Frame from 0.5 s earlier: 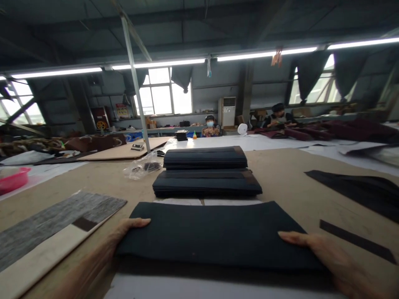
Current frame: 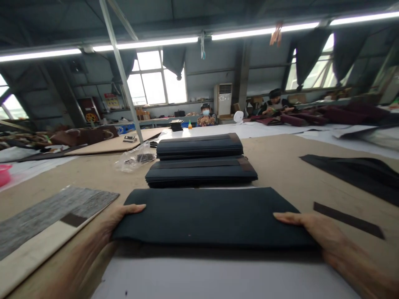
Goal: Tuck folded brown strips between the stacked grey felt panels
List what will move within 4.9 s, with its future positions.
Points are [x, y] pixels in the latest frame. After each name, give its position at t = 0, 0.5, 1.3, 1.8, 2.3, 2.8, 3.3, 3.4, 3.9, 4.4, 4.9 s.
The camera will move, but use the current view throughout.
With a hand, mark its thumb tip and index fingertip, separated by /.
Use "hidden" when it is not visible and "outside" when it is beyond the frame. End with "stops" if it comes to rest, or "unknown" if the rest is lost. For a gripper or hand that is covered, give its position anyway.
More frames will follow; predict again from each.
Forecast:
stack of dark grey felt panels: [212, 218] [202, 221] [197, 217] [198, 217] [201, 217] [210, 214] [212, 214] [213, 213] [216, 213] [210, 213] [207, 214]

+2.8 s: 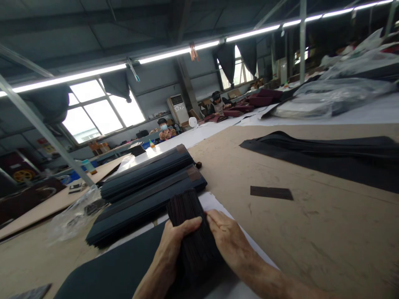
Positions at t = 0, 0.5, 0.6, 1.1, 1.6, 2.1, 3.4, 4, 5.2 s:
right hand: [209, 215]/[203, 223] [210, 216]/[203, 224] [211, 215]/[203, 223] [205, 213]/[206, 228] [213, 215]/[213, 229] [216, 218]/[205, 202] [205, 220]/[204, 215] [208, 219]/[206, 214] [207, 220]/[203, 210]

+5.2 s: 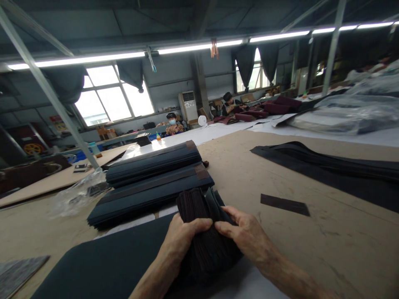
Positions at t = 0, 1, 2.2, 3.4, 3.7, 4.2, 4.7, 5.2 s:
right hand: [217, 222]/[211, 211] [216, 225]/[212, 213] [217, 227]/[213, 216] [213, 225]/[210, 221] [211, 224]/[210, 222] [215, 225]/[211, 222] [211, 224]/[210, 213] [217, 222]/[207, 213]

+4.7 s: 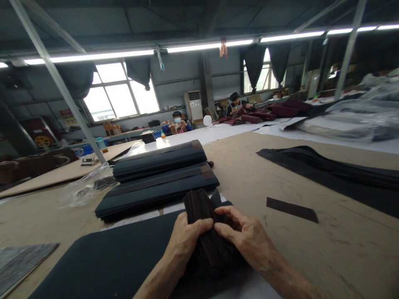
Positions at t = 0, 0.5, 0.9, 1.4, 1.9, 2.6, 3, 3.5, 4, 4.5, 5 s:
right hand: [217, 224]/[215, 213] [223, 223]/[212, 213] [218, 223]/[217, 218] [225, 222]/[214, 205] [217, 224]/[215, 218] [229, 214]/[223, 204] [219, 223]/[215, 228] [216, 226]/[215, 226] [232, 216]/[227, 210] [219, 223]/[216, 228] [225, 216]/[224, 213]

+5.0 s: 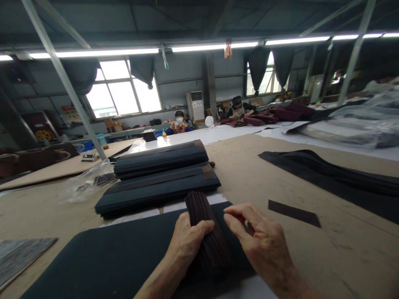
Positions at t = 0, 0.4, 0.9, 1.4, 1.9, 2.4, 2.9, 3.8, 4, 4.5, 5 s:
stack of dark grey felt panels: [147, 251] [146, 252] [145, 253] [145, 251] [145, 252] [143, 254] stops
right hand: [228, 216]/[227, 214] [221, 226]/[219, 231] [217, 228]/[216, 228] [235, 214]/[231, 208] [223, 224]/[220, 232] [217, 229]/[218, 235] [219, 226]/[220, 224] [214, 231]/[219, 233] [216, 228]/[219, 236] [215, 229]/[218, 232] [237, 215]/[233, 214]

